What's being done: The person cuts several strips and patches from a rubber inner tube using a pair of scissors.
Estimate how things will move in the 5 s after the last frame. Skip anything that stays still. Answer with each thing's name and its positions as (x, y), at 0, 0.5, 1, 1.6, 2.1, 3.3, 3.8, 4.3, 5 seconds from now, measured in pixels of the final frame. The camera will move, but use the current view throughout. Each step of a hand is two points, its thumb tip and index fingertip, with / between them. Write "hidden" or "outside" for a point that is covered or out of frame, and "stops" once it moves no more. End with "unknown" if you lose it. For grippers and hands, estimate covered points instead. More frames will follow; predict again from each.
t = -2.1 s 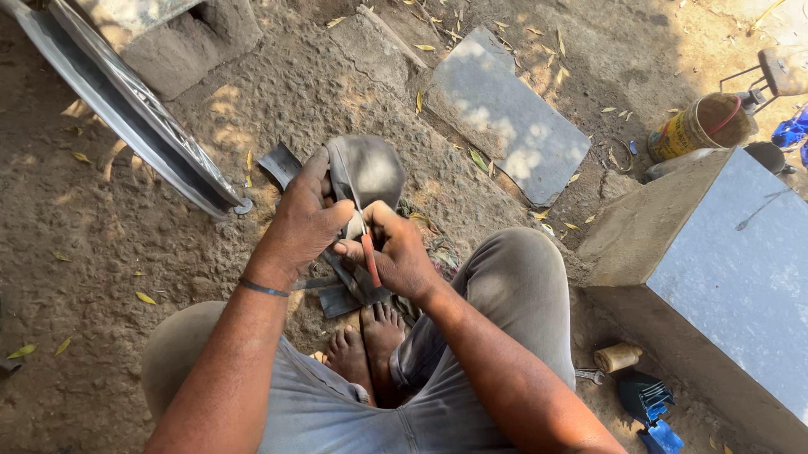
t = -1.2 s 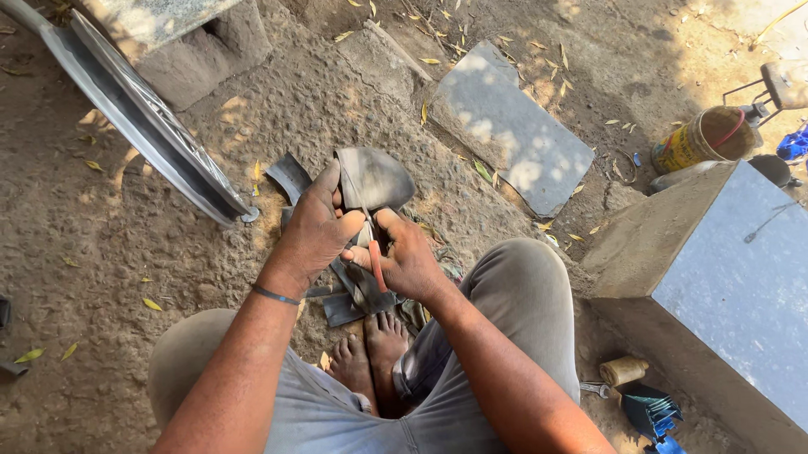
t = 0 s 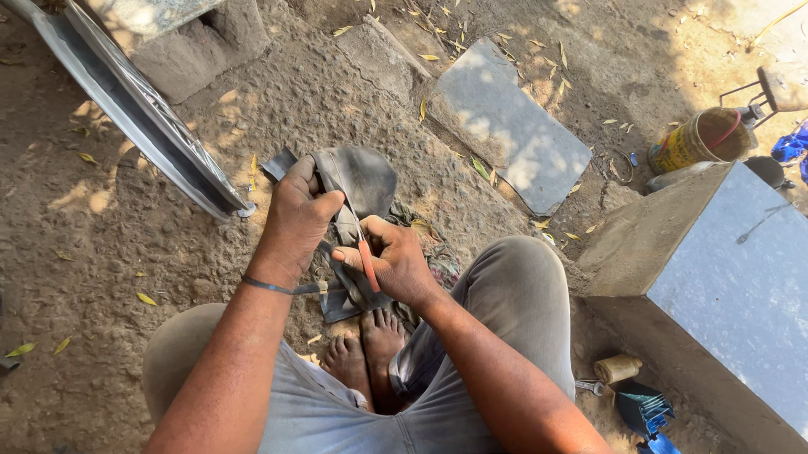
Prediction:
gray rubber inner tube piece: (359, 187) (368, 181) (359, 179) (366, 170) (362, 179) (355, 175) (360, 175) (362, 185) (367, 183)
left hand: (342, 195)/(350, 175) (344, 205)/(354, 173) (341, 191)/(342, 169) (350, 201)/(354, 165) (345, 194)/(351, 166) (354, 192)/(352, 148) (349, 203)/(352, 156) (346, 197)/(350, 160) (352, 205)/(356, 172)
right hand: (337, 256)/(366, 246) (335, 256)/(368, 241) (336, 252)/(367, 244) (340, 250)/(360, 236) (339, 256)/(365, 242) (346, 244)/(360, 243) (342, 245)/(363, 231) (340, 253)/(359, 232) (333, 254)/(352, 232)

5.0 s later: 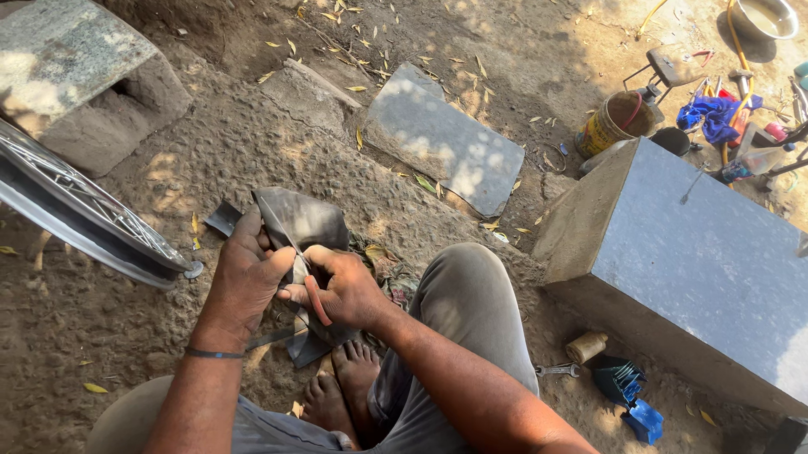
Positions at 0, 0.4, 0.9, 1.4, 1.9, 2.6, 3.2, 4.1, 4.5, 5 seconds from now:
left hand: (290, 248)/(291, 215) (276, 250)/(277, 209) (284, 249)/(278, 201) (283, 247)/(288, 218) (291, 249)/(288, 204) (278, 233)/(282, 233) (285, 241)/(290, 244) (285, 240)/(285, 251) (290, 243)/(292, 252) (283, 246)/(291, 247)

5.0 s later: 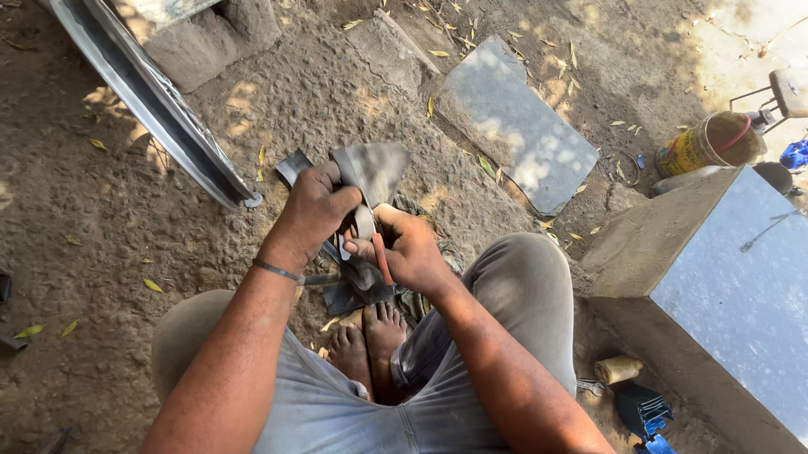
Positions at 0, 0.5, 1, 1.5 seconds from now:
left hand: (355, 192)/(361, 195) (355, 193)/(359, 199) (354, 193)/(353, 203) (342, 176)/(346, 175)

